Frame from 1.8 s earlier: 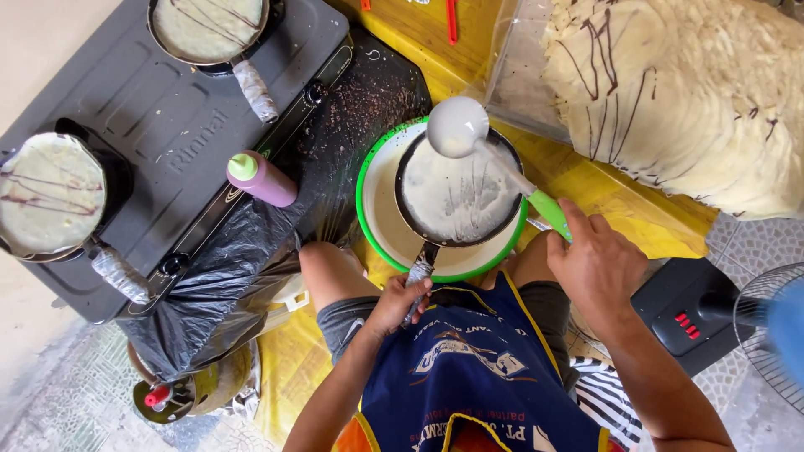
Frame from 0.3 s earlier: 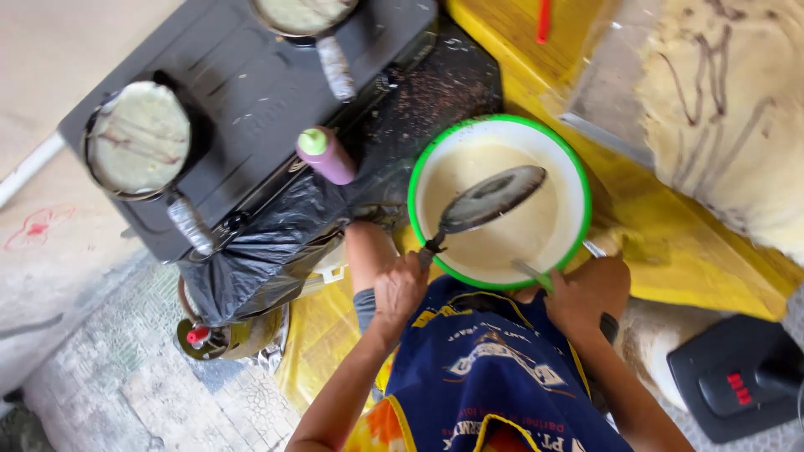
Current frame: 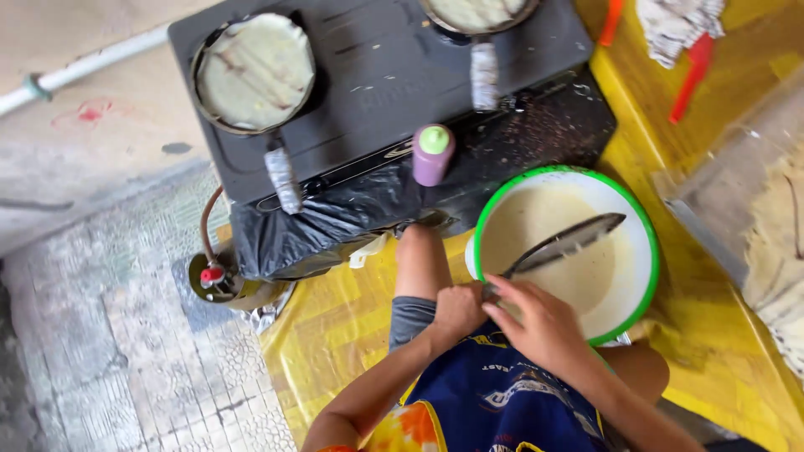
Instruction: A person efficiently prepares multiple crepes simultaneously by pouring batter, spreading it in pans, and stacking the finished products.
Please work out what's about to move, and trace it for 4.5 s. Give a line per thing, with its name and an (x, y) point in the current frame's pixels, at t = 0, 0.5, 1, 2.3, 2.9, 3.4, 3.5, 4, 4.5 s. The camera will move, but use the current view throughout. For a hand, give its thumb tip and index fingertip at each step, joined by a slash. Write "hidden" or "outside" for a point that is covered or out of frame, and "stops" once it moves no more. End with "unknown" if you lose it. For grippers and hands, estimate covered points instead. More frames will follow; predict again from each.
small frying pan with wrapped handle: (565, 244) (566, 196) (254, 76) stops
small frying pan with wrapped handle: (254, 74) (246, 66) (475, 57) outside (321, 159) (401, 198) (458, 218) (592, 287) (566, 244)
ladle with green handle: (574, 339) (580, 345) (587, 352) stops
purple squeeze bottle with green cap: (432, 156) (432, 156) (432, 156) (432, 156) (432, 156) (512, 189) (563, 249) (658, 368) (689, 324)
left hand: (487, 299)/(479, 294) (438, 238)/(436, 251) (287, 153)/(299, 170) (451, 267)/(459, 272) (382, 301)/(378, 293) (397, 303)/(389, 322) (432, 306)/(419, 322) (529, 345)/(512, 352) (499, 320)/(490, 329)
right hand: (490, 309)/(486, 275) (251, 135)/(249, 151) (575, 249)/(524, 211) outside (451, 210)/(455, 199) (497, 195)/(521, 151) (539, 242)/(549, 208) (610, 370)/(634, 334) (647, 302)/(691, 288)

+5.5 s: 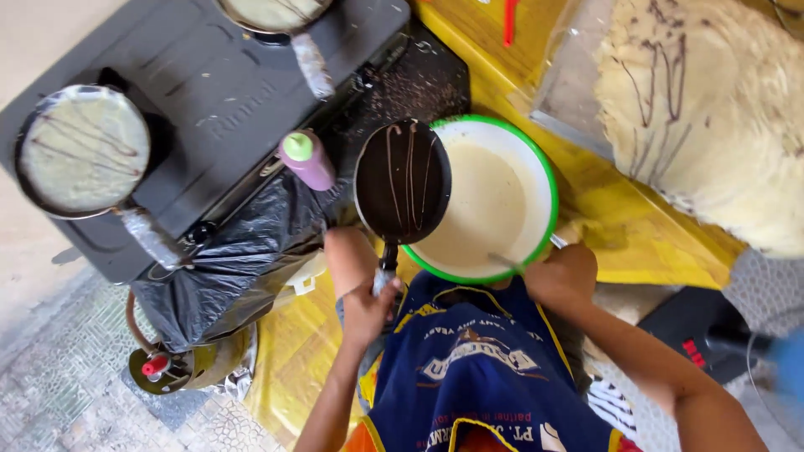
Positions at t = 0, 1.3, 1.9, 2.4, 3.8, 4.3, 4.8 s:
small frying pan with wrapped handle: (402, 181) (437, 158) (491, 130) (518, 179) (515, 180) (518, 177) (463, 172)
ladle with green handle: (510, 264) (535, 160) (535, 181) (559, 179) (518, 260) (517, 262) (532, 262)
left hand: (400, 282)/(391, 306) (399, 227)/(402, 249) (454, 218)/(455, 239) (461, 248)/(449, 260) (426, 252)/(411, 249) (428, 254)/(411, 242) (412, 243)/(402, 245)
right hand: (541, 261)/(549, 278) (599, 210)/(584, 186) (605, 234)/(586, 210) (597, 234)/(599, 206) (533, 270)/(527, 265) (530, 276)/(525, 264) (503, 212)/(508, 189)

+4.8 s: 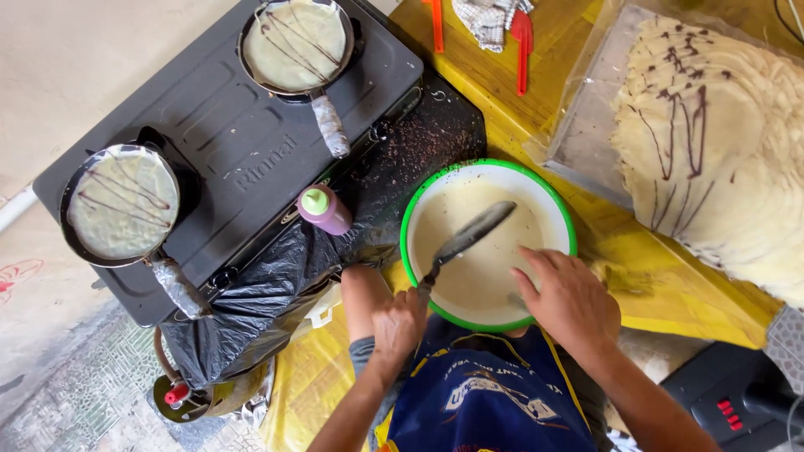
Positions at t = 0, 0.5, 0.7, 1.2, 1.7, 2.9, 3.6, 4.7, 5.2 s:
small frying pan with wrapped handle: (475, 232) (448, 256) (435, 155) (304, 43) (305, 81) stops
small frying pan with wrapped handle: (295, 44) (297, 47) (299, 20) (567, 153) (709, 128) (198, 292) (474, 267) (200, 286) (446, 231)
ladle with green handle: (520, 303) (520, 303) (520, 303) (520, 303) (520, 303) (520, 303) (520, 303) (520, 303) (542, 301)
purple squeeze bottle with green cap: (324, 210) (324, 210) (324, 210) (324, 210) (324, 210) (329, 217) (517, 259) (330, 204) (333, 203)
left hand: (424, 297)/(415, 299) (439, 312)/(427, 332) (410, 247)/(414, 262) (326, 110)/(338, 119) (447, 264)/(472, 291) (287, 379)/(286, 402) (461, 351)/(449, 360) (322, 371)/(310, 369) (430, 319)/(407, 329)
right hand: (513, 276)/(519, 253) (319, 98)/(315, 123) (322, 82)/(317, 91) (616, 277)/(613, 280) (737, 251)/(778, 214) (322, 246)/(349, 186) (520, 284)/(523, 238) (329, 237)/(355, 173) (558, 308)/(561, 315)

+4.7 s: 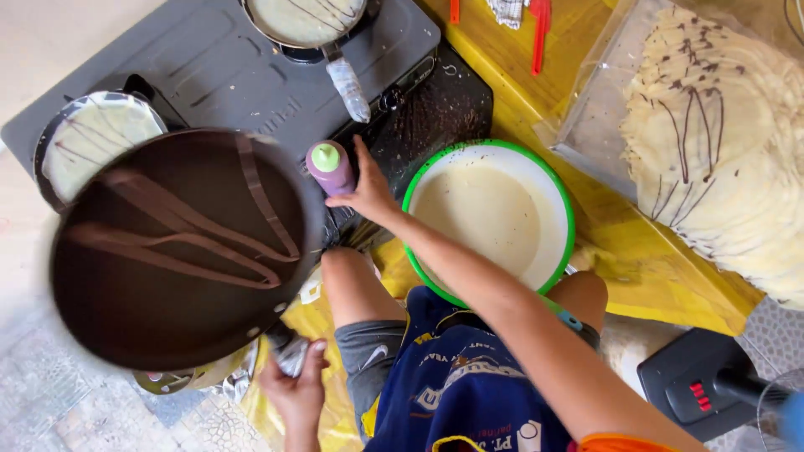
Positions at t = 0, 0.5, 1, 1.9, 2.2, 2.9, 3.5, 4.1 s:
small frying pan with wrapped handle: (188, 249) (456, 209) (474, 211) (482, 202) (505, 182) (541, 233) (504, 224) (500, 244)
ladle with green handle: (560, 314) (543, 280) (592, 275) (588, 232) (585, 257) (600, 231) (588, 252) (532, 291)
left hand: (321, 343)/(308, 341) (430, 294)/(405, 304) (433, 276)/(400, 280) (450, 286)/(450, 300) (478, 271)/(474, 286) (478, 306)/(464, 312) (442, 293)/(417, 293) (421, 288)/(414, 293)
right hand: (327, 205)/(358, 138) (553, 289)/(556, 296) (638, 304)/(636, 286) (637, 284)/(631, 257) (639, 307)/(630, 283) (624, 291)/(637, 266) (613, 298)/(619, 284) (552, 311)/(545, 299)

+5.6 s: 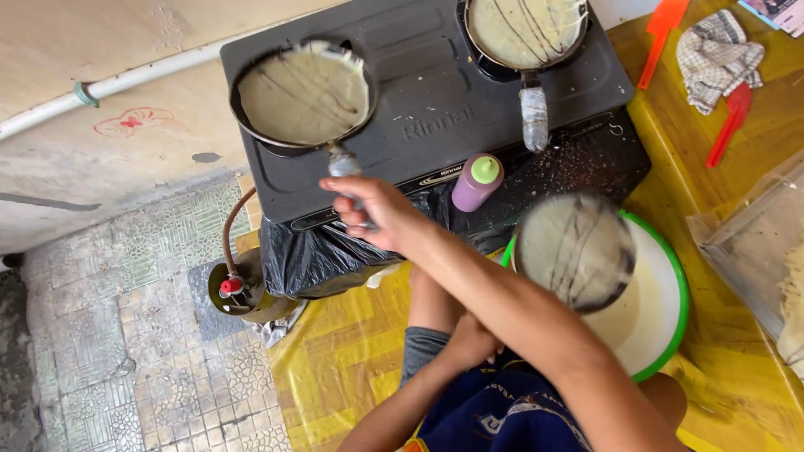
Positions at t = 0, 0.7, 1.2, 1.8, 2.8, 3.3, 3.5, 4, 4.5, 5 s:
small frying pan with wrapped handle: (303, 97) (670, 261) outside outside (437, 243) (598, 317) (597, 316) (587, 303) (430, 205) (479, 220)
small frying pan with wrapped handle: (574, 252) (306, 94) (303, 106) stops
ladle with green handle: hidden (620, 400) (620, 400) (620, 400) (620, 400) (620, 400) (620, 400) (620, 400) (620, 400) (645, 393)
purple squeeze bottle with green cap: (477, 182) (477, 182) (477, 182) (477, 182) (542, 243) (674, 412) (693, 398) (664, 358) (544, 209) (514, 202)
left hand: (511, 336)/(503, 345) (317, 163)/(318, 183) (367, 262)/(403, 294) (550, 330)/(546, 308) (432, 348)/(423, 354) (536, 381)/(519, 386) (537, 383)/(518, 388) (527, 376)/(507, 383) (431, 334)/(425, 343) (456, 353)/(441, 363)
right hand: (322, 179)/(328, 185) (717, 422)/(671, 371) outside (744, 353)/(752, 356) (517, 252)/(552, 206) (627, 410)/(645, 372) (653, 390)/(676, 365) (621, 353)/(652, 324) (518, 218)/(567, 177) (532, 296)/(543, 274)

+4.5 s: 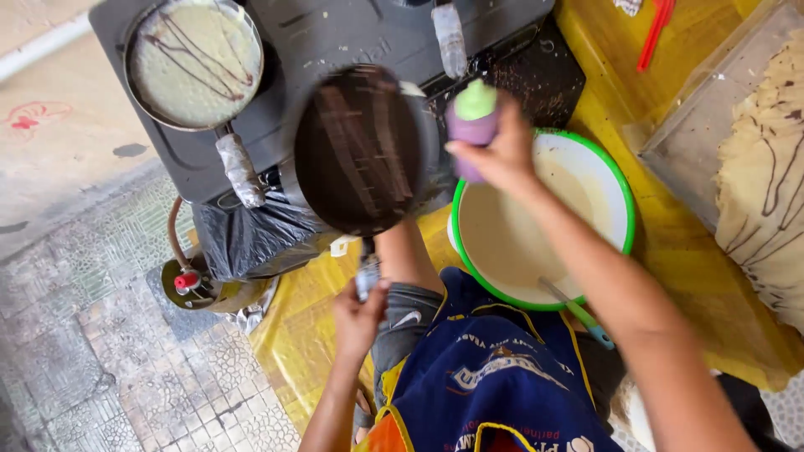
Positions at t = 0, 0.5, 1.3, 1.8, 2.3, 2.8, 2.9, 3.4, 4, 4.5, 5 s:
small frying pan with wrapped handle: (359, 149) (413, 157) (526, 190) (536, 177) (538, 168) (581, 222) (578, 224) (596, 220) (582, 199) (592, 232) (554, 218)
ladle with green handle: (573, 309) (597, 299) (650, 278) (666, 239) (692, 234) (669, 237) (663, 240) (682, 249) (695, 266) (593, 303) (579, 300)
purple squeeze bottle with green cap: (474, 132) (441, 130) (397, 127) stops
left hand: (383, 283)/(379, 292) (410, 295)/(398, 309) (471, 251)/(442, 251) (490, 238)/(477, 256) (497, 268)/(493, 281) (528, 258)/(509, 278) (525, 271)/(502, 283) (521, 291)/(505, 299) (514, 267)/(493, 278) (491, 267)/(477, 257) (474, 261)/(465, 268)
right hand: (450, 146)/(492, 93) (486, 229)/(495, 205) (686, 328)/(688, 304) (688, 303)/(689, 276) (716, 308)/(711, 279) (674, 313)/(694, 283) (671, 308)/(686, 280) (684, 320)/(703, 295) (694, 338)/(714, 314) (601, 321)/(589, 310) (585, 323)/(575, 299)

